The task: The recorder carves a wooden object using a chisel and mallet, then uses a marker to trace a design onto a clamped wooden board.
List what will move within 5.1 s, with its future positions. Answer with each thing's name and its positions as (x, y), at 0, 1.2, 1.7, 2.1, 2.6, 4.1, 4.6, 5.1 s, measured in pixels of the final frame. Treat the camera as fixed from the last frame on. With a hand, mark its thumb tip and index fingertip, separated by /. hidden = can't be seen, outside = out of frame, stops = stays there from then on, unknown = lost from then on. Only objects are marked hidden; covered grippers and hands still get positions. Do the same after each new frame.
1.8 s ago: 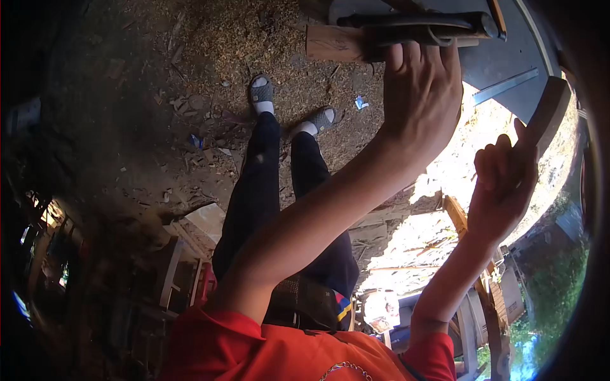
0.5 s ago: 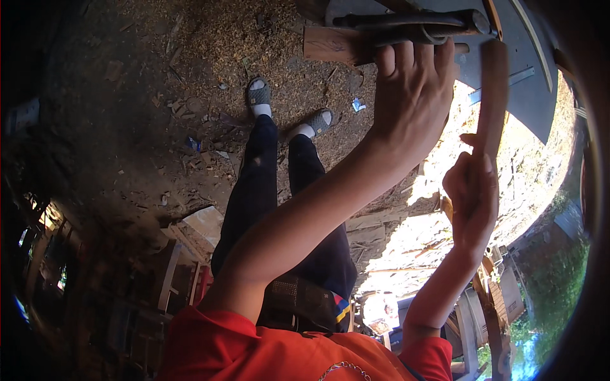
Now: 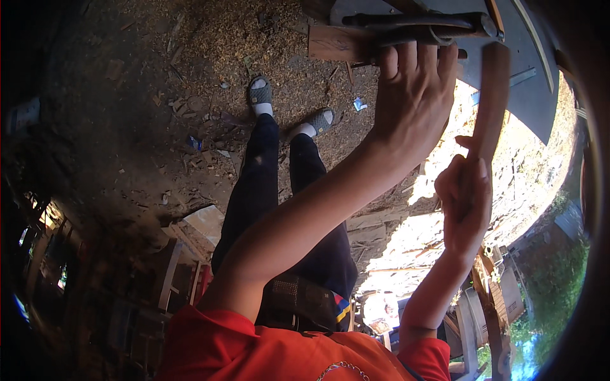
wooden block mallet: (490, 114) (525, 163) (524, 163) (485, 167) (451, 195) (419, 246) (416, 204) (413, 186)
thin metal chisel: (412, 59) (410, 65) (397, 70) (397, 79) (383, 93) (387, 94) (387, 88) (385, 85)
left hand: (442, 84)/(441, 47) (449, 97)/(451, 81) (443, 95)/(438, 73) (455, 110)/(445, 100) (429, 136)/(420, 129) (426, 113)/(419, 117) (425, 109)/(421, 109) (422, 101)/(415, 104)
right hand: (482, 154)/(458, 135) (513, 190)/(500, 158) (514, 191)/(498, 161) (473, 196)/(455, 168) (436, 224)/(419, 195) (386, 250)/(385, 214) (405, 235)/(390, 202) (370, 213)/(364, 184)

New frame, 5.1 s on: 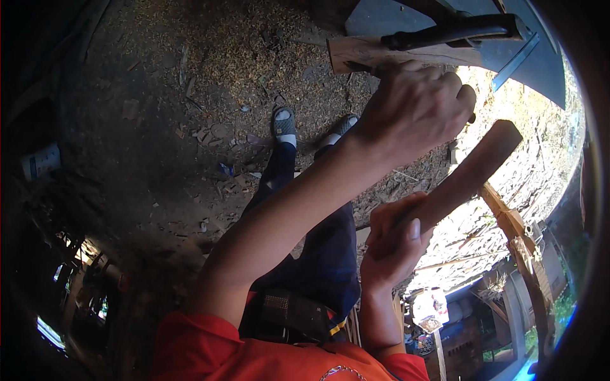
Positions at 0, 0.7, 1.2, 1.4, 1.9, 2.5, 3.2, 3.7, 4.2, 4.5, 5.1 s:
wooden block mallet: (456, 187) (451, 172) (476, 200) (467, 192) (502, 76) (486, 8) stops
thin metal chisel: (412, 88) (409, 84) (380, 91) (394, 124) (309, 156) (268, 145) (248, 56) (273, 20) (279, 22) (276, 35) (284, 57)
metal C-clamp: (453, 31) (453, 31) (453, 31) (453, 31) (453, 31) (453, 31) (453, 31) (416, 30) (406, 25) (396, 36) (413, 51)
left hand: (450, 97)/(445, 103) (445, 89)/(442, 93) (436, 106)/(432, 108) (441, 146)/(437, 146) (348, 134)/(323, 161) (290, 120)/(275, 140) (315, 43)/(285, 8) (350, 49)/(373, 4) (337, 40)/(367, 12) (328, 54)/(361, 29) (342, 74)/(371, 46)
right hand: (422, 225)/(410, 193) (445, 217)/(421, 190) (459, 217)/(437, 189) (450, 216)/(429, 188) (494, 118)/(510, 106) (489, 122)/(494, 107) (444, 131)/(431, 118) (421, 105)/(490, 83) (487, 122)/(484, 40) (529, 126)/(467, 30) (506, 64)/(520, 123)

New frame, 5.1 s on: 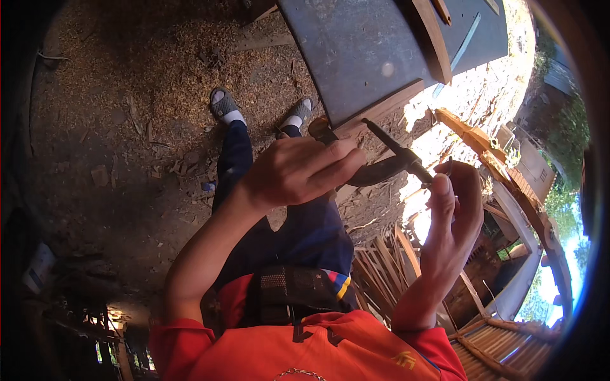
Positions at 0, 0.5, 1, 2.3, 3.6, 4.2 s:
thin metal chisel: (300, 164) hidden hidden (274, 179) (294, 160) (286, 157)
metal C-clamp: (383, 169) (377, 163) (375, 157) (321, 133) (306, 95) (322, 97)
wooden board with traced design: (376, 110) (376, 110) (376, 110) (389, 87) (344, 84) (344, 84)
left hand: (338, 164)/(356, 153) (343, 186)/(352, 144) (339, 176)/(350, 140) (298, 159)/(294, 129) (315, 142)/(297, 112) (312, 127)/(304, 102)
right hand: (431, 177)/(440, 180) (395, 217)/(392, 207) (393, 205)/(410, 179) (395, 135)/(381, 140) (405, 111)/(388, 114) (473, 110)/(482, 98)

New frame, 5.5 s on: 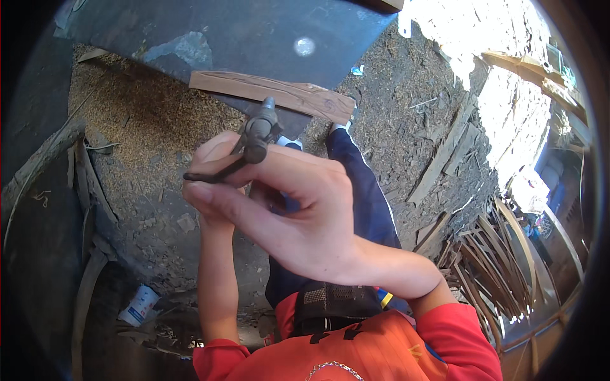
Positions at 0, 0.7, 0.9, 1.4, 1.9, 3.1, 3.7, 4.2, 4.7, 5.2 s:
thin metal chisel: hidden (216, 194) (214, 191) (225, 185) (236, 181) (235, 175) (231, 167) (231, 167) (229, 176) (216, 189)
metal C-clamp: (257, 133) (239, 131) (251, 124) (219, 153) (224, 151) (233, 146) (227, 152) (227, 147) (226, 144) (247, 130)
left hand: (226, 155)/(220, 142) (220, 167)/(212, 141) (228, 154)/(225, 136) (238, 140)/(230, 135) (249, 139)/(235, 133) (242, 140)/(232, 128) (243, 134)/(224, 127) (236, 133)/(222, 127) (238, 137)/(224, 129) (244, 145)/(221, 126)
right hand: (211, 200)/(228, 192) (139, 308)/(111, 281) (281, 260)/(252, 243) (326, 154)/(248, 174) (316, 130)/(222, 168) (284, 114)/(225, 165) (261, 143)/(240, 156) (270, 189)/(251, 133) (250, 158)/(266, 126) (273, 183)/(278, 43)

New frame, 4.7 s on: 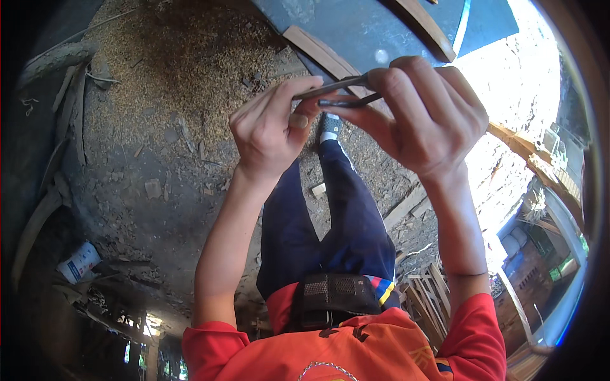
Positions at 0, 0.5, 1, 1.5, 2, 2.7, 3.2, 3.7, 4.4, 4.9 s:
wooden block mallet: (421, 23) (421, 23) (421, 23) (468, 54) (450, 119) (447, 149) (481, 138) (475, 168) (494, 142) (465, 133)
thin metal chisel: (297, 121) (284, 126) (275, 173) (404, 196) (450, 154) (420, 120) (424, 116) (424, 110) (418, 97) (415, 95)
left hand: (324, 91)/(318, 79) (327, 100)/(311, 76) (290, 151)/(281, 168) (422, 188)/(413, 188) (464, 146)/(468, 139) (455, 116)/(448, 117) (452, 112)/(450, 115) (453, 108)/(446, 116) (443, 88)/(441, 92) (438, 88)/(439, 86)
right hand: (347, 107)/(390, 87) (389, 123)/(422, 47) (447, 58)/(467, 43) (481, 77)/(464, 74) (457, 147)/(455, 142) (440, 153)/(434, 146) (465, 163)/(461, 144) (476, 199)/(476, 169) (493, 166)/(476, 143) (464, 167)/(454, 138)

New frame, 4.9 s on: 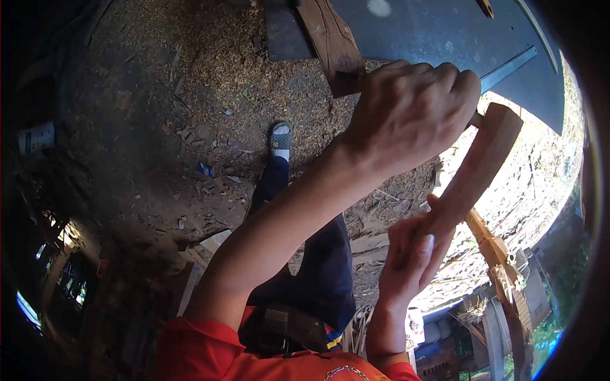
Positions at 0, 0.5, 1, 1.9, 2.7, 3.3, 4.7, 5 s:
wooden block mallet: (467, 181) (456, 184) (452, 193) (428, 201) (459, 249) (456, 220) (495, 255) (485, 224)
thin metal chisel: (412, 93) (404, 93) (402, 99) (393, 102) (392, 101) (401, 106) (394, 90) (394, 104)
left hand: (451, 105)/(455, 91) (442, 112)/(450, 99) (439, 113)/(443, 105) (421, 123)/(426, 115) (421, 121)/(422, 116) (438, 138)/(436, 135) (436, 116)/(435, 106) (429, 126)/(426, 121)
right hand: (441, 233)/(443, 185) (436, 242)/(431, 199) (418, 250)/(415, 201) (417, 249)/(410, 208) (438, 268)/(430, 227) (433, 249)/(425, 214) (479, 261)/(476, 219) (461, 250)/(456, 212)

